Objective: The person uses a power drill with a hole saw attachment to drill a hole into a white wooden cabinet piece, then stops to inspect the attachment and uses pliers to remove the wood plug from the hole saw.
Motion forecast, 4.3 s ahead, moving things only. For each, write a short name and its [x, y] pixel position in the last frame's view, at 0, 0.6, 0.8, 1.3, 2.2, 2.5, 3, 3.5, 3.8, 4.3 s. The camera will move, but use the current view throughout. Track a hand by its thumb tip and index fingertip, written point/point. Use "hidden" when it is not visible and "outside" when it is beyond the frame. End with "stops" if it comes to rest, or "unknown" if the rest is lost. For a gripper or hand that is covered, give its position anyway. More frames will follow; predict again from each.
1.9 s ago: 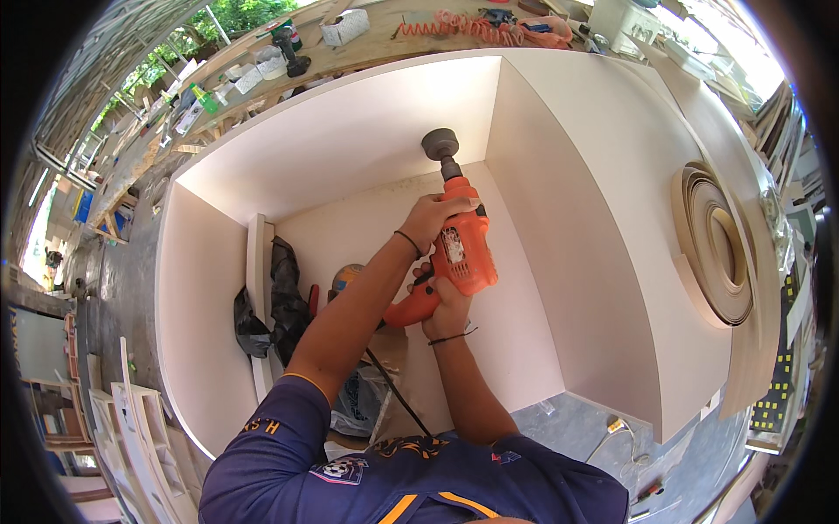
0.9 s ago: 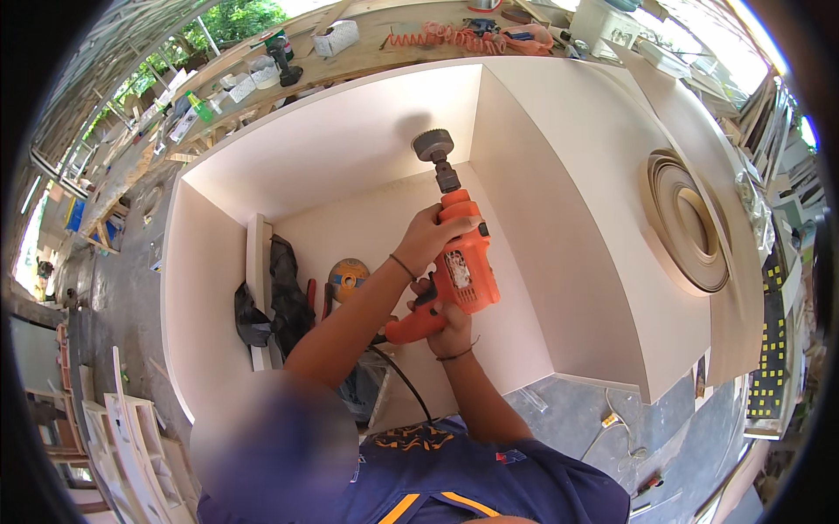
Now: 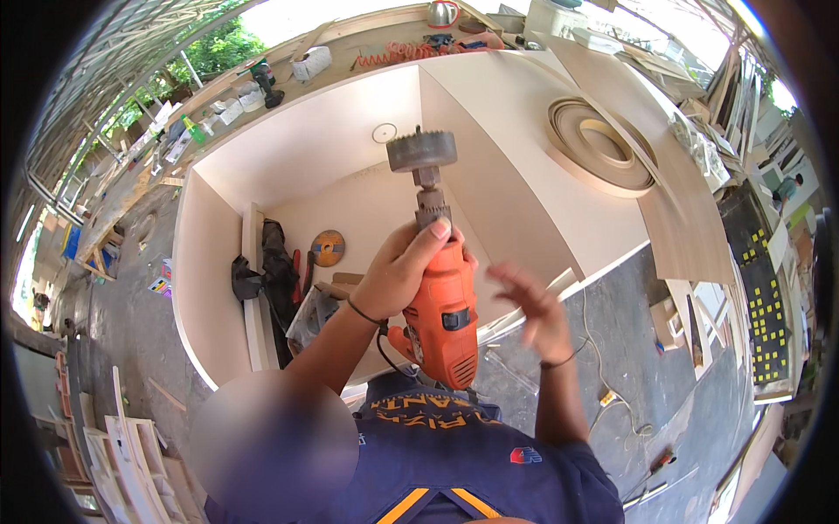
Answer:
orange power drill with hole saw: [443, 295] [473, 328] [475, 329] [486, 342] [476, 348] [475, 353] stops
left hand: [441, 221]/[458, 244] [489, 290]/[483, 290] [490, 294]/[481, 290] [503, 332]/[494, 321] [501, 306]/[496, 308] [503, 307]/[497, 310] [513, 311]/[497, 308] [510, 305]/[496, 302] stops
right hand: [520, 338]/[502, 265] [500, 231]/[527, 184] [497, 241]/[526, 185] [494, 321]/[548, 213] [517, 253]/[562, 194] [522, 260]/[503, 251] [506, 267]/[504, 261] [505, 265]/[500, 260] [509, 264]/[501, 256] [501, 261]/[497, 260]

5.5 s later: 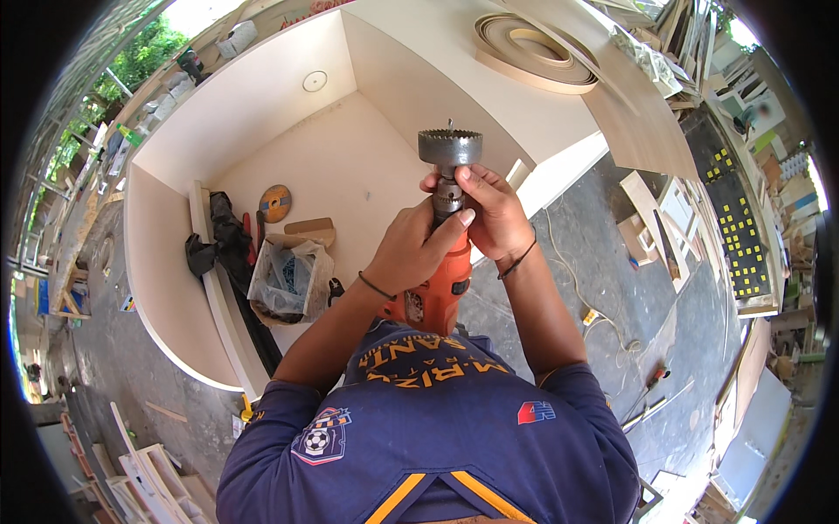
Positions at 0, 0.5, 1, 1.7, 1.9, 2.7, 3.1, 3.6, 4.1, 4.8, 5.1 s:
orange power drill with hole saw: [444, 275] [449, 276] [448, 277] [446, 280] [449, 278] [301, 317] [263, 434] [279, 407] [318, 350] [320, 395] [329, 403]
red and black pliers: [253, 233] [253, 233] [253, 233] [253, 233] [253, 233] [253, 233] [262, 233] [244, 186] [372, 214] [341, 324] [336, 343]
left hand: [467, 216]/[447, 228] [467, 222]/[451, 226] [459, 224]/[452, 227] [468, 226]/[452, 224] [474, 224]/[455, 220] [240, 251]/[295, 245] [194, 408]/[232, 398] [223, 375]/[259, 367] [302, 298]/[321, 306] [324, 343]/[331, 343] [337, 358]/[342, 352]
right hand: [459, 164]/[439, 171] [456, 174]/[445, 177] [455, 171]/[464, 154] [443, 182]/[439, 180] [451, 179]/[445, 176] [302, 189]/[296, 191] [283, 223]/[273, 237] [267, 175]/[261, 170] [413, 256]/[379, 221] [405, 339]/[388, 311] [395, 365]/[379, 331]

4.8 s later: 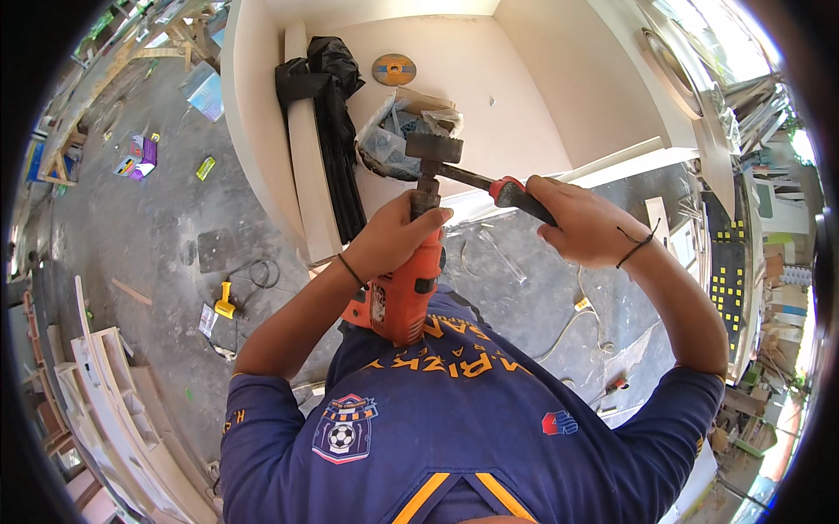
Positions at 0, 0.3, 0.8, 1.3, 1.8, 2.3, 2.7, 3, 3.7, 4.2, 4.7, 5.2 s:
orange power drill with hole saw: [409, 272] [418, 284] [424, 297] [428, 306] [425, 307] [429, 313] [430, 322] [429, 314] [429, 328] [421, 291] [413, 288] [422, 271]
red and black pliers: [502, 191] [493, 208] [506, 226] [516, 244] [532, 248] [530, 258] [532, 262] [529, 262] [523, 281] [503, 256] [432, 130] [403, 136]
left hand: [448, 212]/[438, 218] [462, 230]/[448, 231] [476, 250]/[459, 250] [485, 264]/[467, 262] [476, 265]/[465, 261] [485, 275]/[463, 275] [483, 297]/[467, 292] [486, 289]/[471, 285] [476, 314]/[469, 304] [462, 267]/[450, 259] [417, 224]/[403, 223] [408, 173]/[393, 194]
right hand: [545, 230]/[532, 201] [530, 252]/[516, 217] [532, 277]/[503, 230] [537, 297]/[502, 239] [556, 296]/[545, 266] [542, 297]/[529, 252] [543, 288]/[526, 243] [544, 292]/[529, 244] [532, 286]/[513, 245] [523, 280]/[497, 221] [409, 132]/[426, 104] [530, 343]/[490, 248]

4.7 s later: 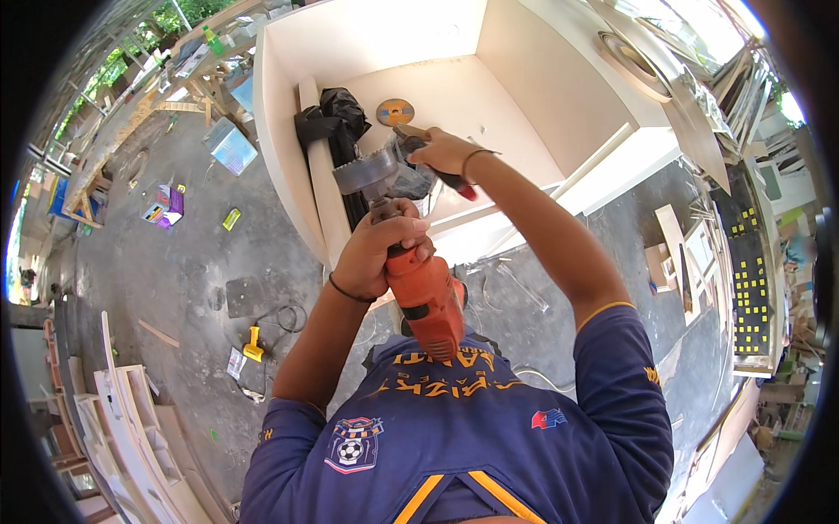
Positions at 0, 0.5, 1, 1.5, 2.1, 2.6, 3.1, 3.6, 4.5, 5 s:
orange power drill with hole saw: [419, 282] [425, 265] [580, 151] [504, 104] [476, 101] [483, 88] [465, 86] stops
red and black pliers: [433, 160] [402, 157] stops
left hand: [418, 224]/[406, 225] [405, 182]/[396, 201] [565, 85]/[564, 95] [502, 73]/[488, 78] [477, 81]/[462, 78] [477, 64]/[474, 69] [477, 72]/[455, 76] [478, 70]/[469, 79] [482, 61]/[474, 70] [482, 59]/[475, 69]
right hand: [412, 163]/[426, 138] [536, 328]/[490, 249] [572, 224]/[561, 185] [512, 121]/[494, 109] [485, 119]/[470, 111] [480, 103]/[470, 98] [446, 97]/[441, 92] [454, 101]/[450, 96] stops

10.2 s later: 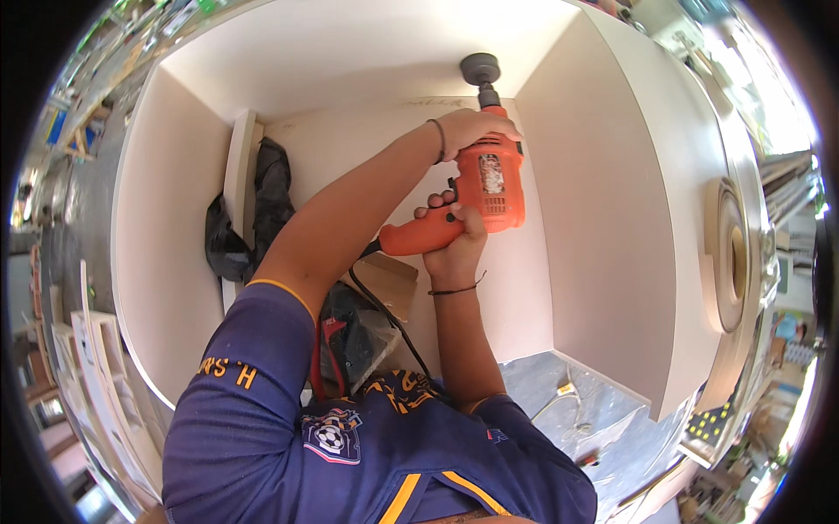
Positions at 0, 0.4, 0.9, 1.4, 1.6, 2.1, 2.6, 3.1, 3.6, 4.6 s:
orange power drill with hole saw: [489, 176] [491, 176] [492, 177] [491, 176] [490, 177] [489, 175] [483, 174] [465, 170] stops
left hand: [520, 138]/[513, 143] [521, 140]/[512, 145] [522, 139]/[513, 144] [521, 136]/[513, 144] [522, 136]/[514, 144] [522, 135]/[512, 142] [511, 126]/[510, 135] [486, 122]/[489, 133] [484, 116]/[482, 128] [493, 115]/[489, 128]
right hand: [454, 208]/[456, 186] [456, 208]/[459, 185] [455, 207]/[458, 184] [457, 207]/[459, 185] [456, 207]/[458, 184] [452, 206]/[455, 185] [442, 207]/[448, 184] [432, 200]/[440, 179] [416, 197]/[431, 178] [426, 203]/[437, 183]

